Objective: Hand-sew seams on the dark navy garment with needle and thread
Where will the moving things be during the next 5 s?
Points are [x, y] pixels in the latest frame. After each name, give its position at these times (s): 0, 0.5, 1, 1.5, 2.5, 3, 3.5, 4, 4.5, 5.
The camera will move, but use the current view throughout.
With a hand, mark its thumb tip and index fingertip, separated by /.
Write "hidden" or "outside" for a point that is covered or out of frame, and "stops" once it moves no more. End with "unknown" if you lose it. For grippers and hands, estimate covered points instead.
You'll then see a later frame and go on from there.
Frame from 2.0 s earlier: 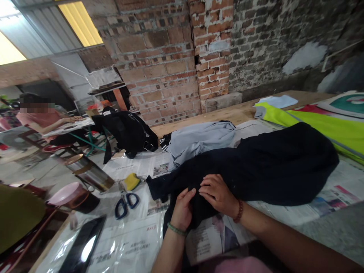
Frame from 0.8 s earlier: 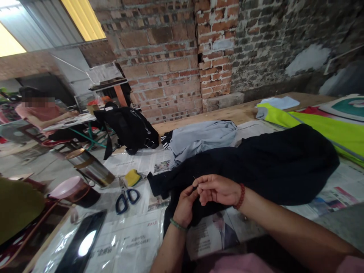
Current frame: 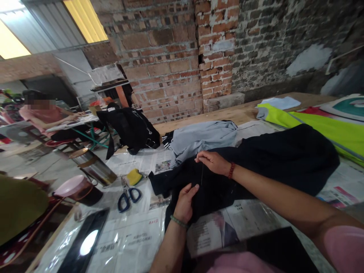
sewing needle with thread: [200, 158] [203, 156] [201, 165] [204, 189] [201, 189] [205, 187] [199, 186] [199, 182] [200, 177] [202, 177]
left hand: [199, 186]/[200, 184] [196, 184]/[193, 184] [193, 184]/[190, 182] [194, 185]/[191, 186] [198, 189]/[199, 189] [199, 190]/[203, 188] stops
right hand: [200, 159]/[197, 161] [202, 154]/[200, 155] [204, 162]/[202, 163] [207, 195]/[205, 199] [203, 194]/[202, 198] [209, 190]/[205, 189] [200, 185]/[198, 185] [201, 180]/[201, 182] [202, 174]/[203, 177] [202, 179]/[202, 180]

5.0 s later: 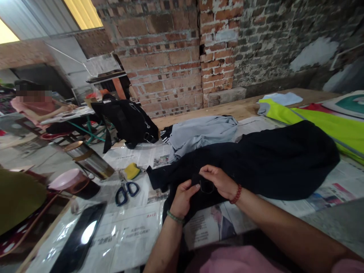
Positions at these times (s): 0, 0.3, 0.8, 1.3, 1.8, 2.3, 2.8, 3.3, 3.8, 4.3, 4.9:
sewing needle with thread: [200, 173] [203, 166] [199, 161] [207, 149] [208, 144] [208, 152] [202, 170] [202, 174] [202, 176] [199, 175] [197, 183]
left hand: [200, 187]/[201, 182] [200, 186]/[201, 184] [200, 187]/[202, 183] [202, 187]/[203, 183] [202, 187]/[204, 185] [196, 181]/[194, 180] unknown
right hand: [200, 174]/[200, 175] [201, 167]/[202, 169] [200, 164]/[199, 165] [205, 152]/[205, 152] [210, 144]/[209, 145] [209, 152]/[209, 153] [205, 170]/[202, 171] [206, 180]/[200, 183] [206, 183]/[202, 185] [206, 183]/[200, 180] [201, 186]/[197, 186]

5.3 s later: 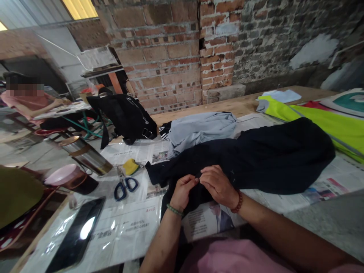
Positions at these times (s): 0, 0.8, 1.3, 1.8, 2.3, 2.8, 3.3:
sewing needle with thread: [200, 178] [199, 178] [200, 174] [200, 169] [204, 161] [205, 161] hidden
left hand: [199, 181]/[198, 183] [199, 180]/[199, 182] [203, 184]/[201, 188] [204, 184]/[203, 175] [203, 184]/[204, 179] [204, 190]/[210, 183] [217, 218]/[221, 218]
right hand: [204, 183]/[199, 184] [202, 178]/[201, 180] [204, 187]/[200, 188] [202, 168]/[200, 171] [205, 156]/[205, 159] [207, 161]/[204, 163] [223, 191]/[219, 194]

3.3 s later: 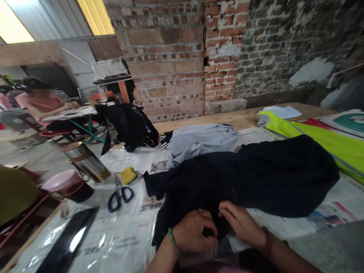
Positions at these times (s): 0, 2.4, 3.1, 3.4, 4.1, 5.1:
left hand: [216, 240]/[221, 240] [187, 224]/[186, 212] [176, 227]/[175, 216] [179, 226]/[170, 209] [171, 223]/[167, 205] [180, 221]/[175, 206]
right hand: [223, 209]/[219, 212] [244, 237]/[247, 249] [240, 193]/[236, 194] [246, 208]/[241, 209] [237, 209]/[238, 216] [231, 202]/[226, 199]

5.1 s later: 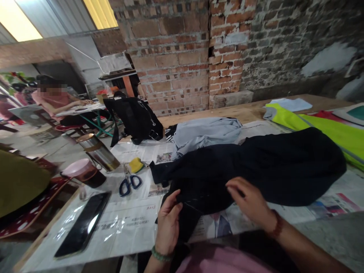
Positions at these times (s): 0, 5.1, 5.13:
dark navy garment: [246, 169] [237, 165] [237, 165]
right hand: [230, 189]/[226, 186] [309, 172]/[302, 174] [310, 172]/[303, 174]

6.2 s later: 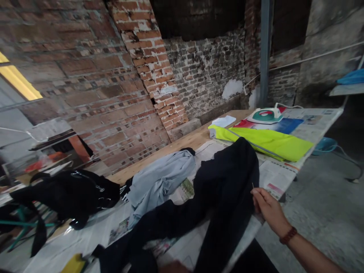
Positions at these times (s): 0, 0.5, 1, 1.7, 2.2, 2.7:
dark navy garment: hidden [226, 199] [230, 190] [166, 171] [128, 240] [109, 251]
sewing needle with thread: [253, 187] [261, 146] [247, 123] hidden hidden hidden
right hand: [255, 190]/[253, 194] [260, 147]/[259, 149] [241, 147]/[242, 149] unknown

